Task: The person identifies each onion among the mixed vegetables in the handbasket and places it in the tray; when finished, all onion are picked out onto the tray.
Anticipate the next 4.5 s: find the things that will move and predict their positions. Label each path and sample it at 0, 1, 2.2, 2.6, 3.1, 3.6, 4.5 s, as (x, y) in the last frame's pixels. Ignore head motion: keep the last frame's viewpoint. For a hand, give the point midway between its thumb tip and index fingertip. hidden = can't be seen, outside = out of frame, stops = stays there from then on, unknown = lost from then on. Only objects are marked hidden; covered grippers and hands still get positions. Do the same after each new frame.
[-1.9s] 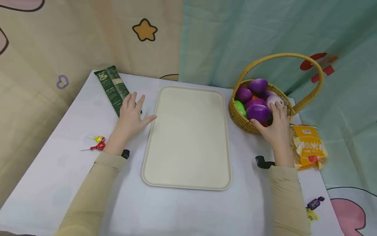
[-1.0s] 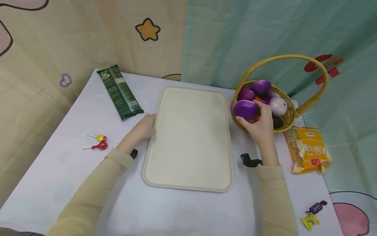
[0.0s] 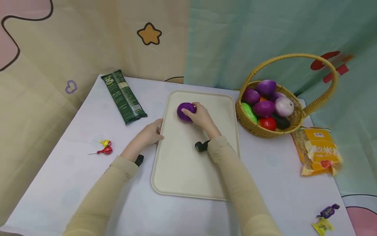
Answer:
small magenta onion: (263, 108) (264, 108) (263, 106) (257, 102) (216, 107) (207, 114) (207, 113)
right hand: (186, 106) (266, 102) (264, 106) (259, 101) (219, 104) (212, 108) (260, 100)

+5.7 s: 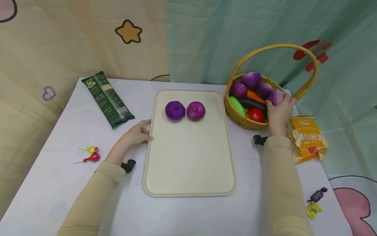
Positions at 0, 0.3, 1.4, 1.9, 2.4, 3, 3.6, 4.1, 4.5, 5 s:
pale lilac onion: (277, 98) (277, 98) (174, 135) stops
glossy magenta onion: (238, 90) (238, 90) (238, 90) (238, 90) (238, 90) (239, 89) (241, 88) (224, 109) (203, 130) (199, 131)
right hand: (277, 95) (278, 95) (176, 131) (182, 127) (232, 93) (240, 87) (241, 85) (223, 106) (200, 129) (197, 130)

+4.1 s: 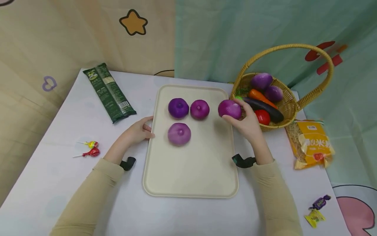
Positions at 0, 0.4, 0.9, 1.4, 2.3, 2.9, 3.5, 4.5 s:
glossy magenta onion: (230, 110) (207, 130) (203, 132) stops
white and purple onion: (273, 94) (273, 94) (273, 94) (273, 94) (275, 93) (278, 90) (241, 114) (173, 162)
right hand: (229, 106) (204, 129) (201, 130) (213, 119) (271, 89) (279, 86) (244, 114) (170, 167)

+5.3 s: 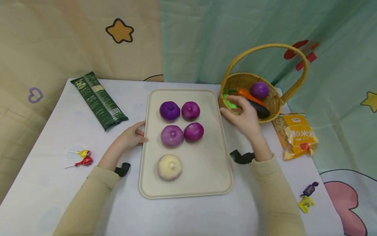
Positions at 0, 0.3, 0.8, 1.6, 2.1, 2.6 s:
purple onion with pale patch: (260, 90) (260, 90) (259, 91) (259, 90) (232, 121) (198, 158)
right hand: (220, 106) (265, 73) (264, 81) (263, 85) unknown

